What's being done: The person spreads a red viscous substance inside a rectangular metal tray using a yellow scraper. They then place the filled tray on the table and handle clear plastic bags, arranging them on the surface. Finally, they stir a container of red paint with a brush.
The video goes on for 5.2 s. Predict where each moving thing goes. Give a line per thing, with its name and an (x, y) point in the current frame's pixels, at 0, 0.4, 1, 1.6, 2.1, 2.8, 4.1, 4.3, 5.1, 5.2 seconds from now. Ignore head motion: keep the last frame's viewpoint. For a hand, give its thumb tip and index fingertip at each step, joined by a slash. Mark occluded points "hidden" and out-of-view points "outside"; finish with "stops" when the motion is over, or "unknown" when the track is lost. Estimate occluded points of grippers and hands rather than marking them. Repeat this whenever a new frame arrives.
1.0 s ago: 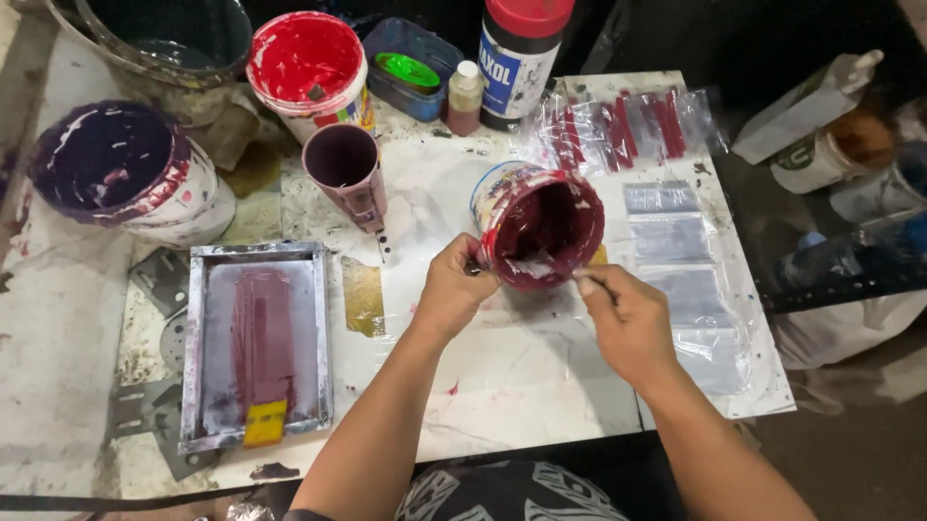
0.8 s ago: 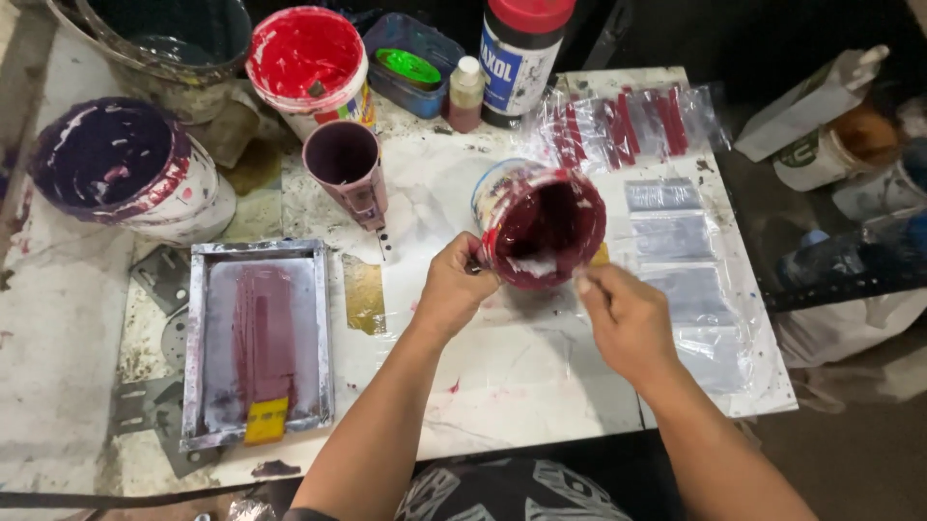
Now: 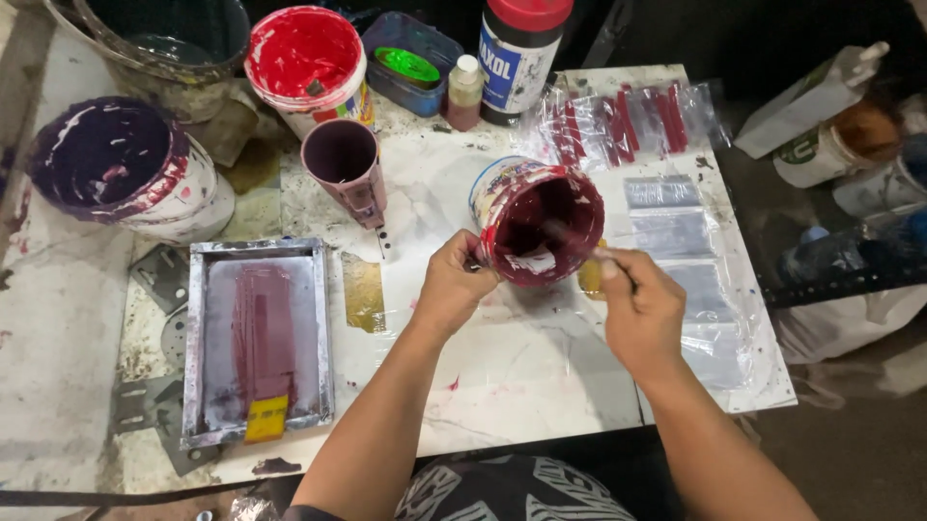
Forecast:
white tub of dark red paint: (536, 220) (537, 223) (539, 223) (537, 220) (539, 221) (540, 226) (533, 212) (528, 200) (505, 173) (505, 173)
paint-covered stirring stick: (578, 243) (567, 259) (563, 265) (573, 245) (581, 235) (561, 274) (565, 230) (561, 216) (533, 192) (531, 195)
left hand: (504, 276)/(484, 263) (502, 276)/(487, 263) (502, 278)/(487, 264) (499, 279)/(486, 263) (495, 279)/(488, 263) (495, 278)/(487, 263) (500, 264)/(483, 249) (498, 245)/(479, 235) (462, 223)/(452, 217) (453, 246)/(441, 236)
right hand: (598, 264)/(588, 262) (602, 268)/(587, 270) (595, 271)/(580, 269) (592, 269)/(582, 268) (600, 270)/(592, 266) (589, 280)/(580, 281) (597, 243)/(587, 247) (584, 221)/(579, 214) (546, 190)/(554, 182) (554, 195)/(583, 164)

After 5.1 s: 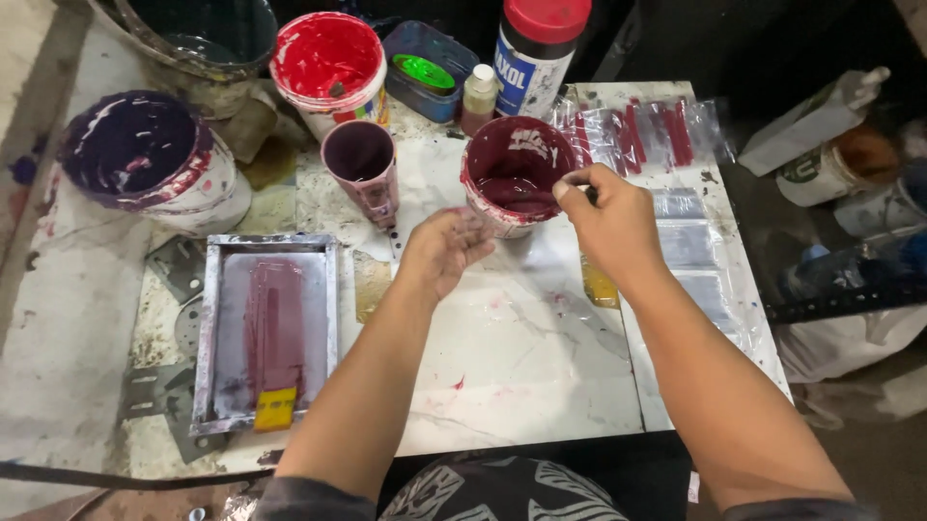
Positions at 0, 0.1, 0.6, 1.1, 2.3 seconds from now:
left hand: (473, 224)/(463, 218) (464, 246)/(452, 236) (220, 354)/(198, 346) (210, 364)/(190, 370) (217, 373)/(208, 377)
right hand: (557, 194)/(565, 186) (565, 199)/(594, 170) (446, 348)/(439, 341) (326, 387)/(335, 369) (334, 371)/(345, 350)

